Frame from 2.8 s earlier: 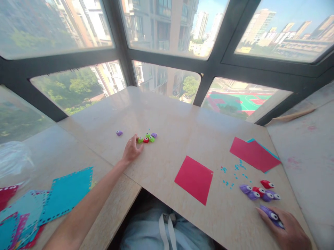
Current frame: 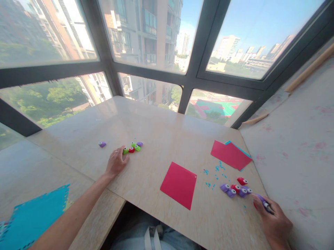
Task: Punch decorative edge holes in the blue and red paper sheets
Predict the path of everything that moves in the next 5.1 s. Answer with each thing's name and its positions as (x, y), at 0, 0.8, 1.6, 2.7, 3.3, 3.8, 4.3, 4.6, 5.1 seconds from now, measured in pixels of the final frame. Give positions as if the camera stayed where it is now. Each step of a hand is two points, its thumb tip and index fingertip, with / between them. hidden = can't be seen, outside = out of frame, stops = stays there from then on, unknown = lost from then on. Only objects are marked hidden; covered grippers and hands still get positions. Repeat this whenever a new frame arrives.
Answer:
bunch of purple, red and green punches: (265, 203) (220, 154) (141, 137) stops
right hand: (254, 198)/(259, 197) (210, 154)/(216, 152) (135, 139)/(140, 138) (134, 141)/(133, 134) (144, 148)/(140, 147) (144, 148)/(145, 148) (147, 149)/(145, 148) (164, 157)/(163, 156) (226, 189)/(234, 181)

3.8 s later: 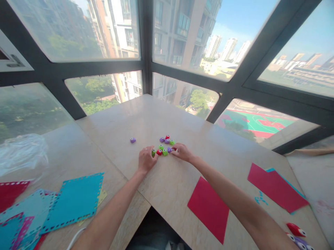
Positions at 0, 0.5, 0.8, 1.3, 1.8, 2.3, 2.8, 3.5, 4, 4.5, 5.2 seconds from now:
bunch of purple punches: (300, 242) (300, 242) (300, 242) (300, 242) (300, 242) hidden hidden hidden (213, 184) (165, 172) (163, 171)
bunch of red and purple punches: (300, 234) (300, 234) (300, 234) (300, 234) (300, 234) (298, 238) (300, 242) (290, 237) (297, 240) (299, 240) (302, 241)
left hand: (155, 153)/(155, 147) (155, 153)/(155, 147) (155, 153)/(154, 146) (153, 154)/(152, 147) (259, 236)/(269, 223) outside/(288, 234) (284, 248)/(285, 236) (287, 249)/(284, 245) (217, 184)/(215, 184) (167, 170)/(164, 169) (165, 169)/(162, 169)
right hand: (172, 152)/(172, 152) (174, 154)/(173, 152) (195, 169)/(193, 167) (277, 235)/(291, 227) (284, 225)/(286, 215) (282, 228)/(282, 226) (286, 230)/(288, 237) (285, 235)/(281, 227) (285, 232)/(289, 234) (287, 232)/(291, 234) (290, 232)/(296, 235)

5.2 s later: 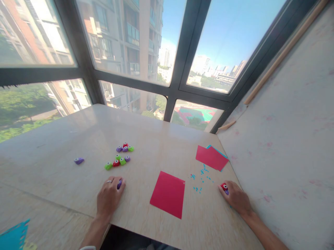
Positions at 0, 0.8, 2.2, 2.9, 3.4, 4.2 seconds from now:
bunch of purple punches: (120, 183) (120, 184) (117, 183) (115, 176) (116, 173) hidden
bunch of red and purple punches: (225, 187) (221, 188) (160, 155) (130, 153) (134, 153) (121, 156)
left hand: (123, 180)/(121, 181) (123, 180)/(122, 181) (120, 181)/(116, 178) (116, 171)/(105, 164) (118, 168)/(106, 162) (110, 163)/(103, 157)
right hand: (221, 186)/(224, 185) (217, 188)/(219, 186) (157, 156)/(161, 156) (129, 155)/(132, 154) (135, 155)/(136, 147) (133, 163)/(130, 150)

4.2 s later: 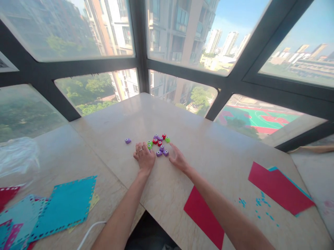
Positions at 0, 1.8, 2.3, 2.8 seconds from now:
left hand: (150, 150)/(145, 143) (164, 162)/(164, 153) (165, 161)/(163, 154) (166, 166)/(166, 157)

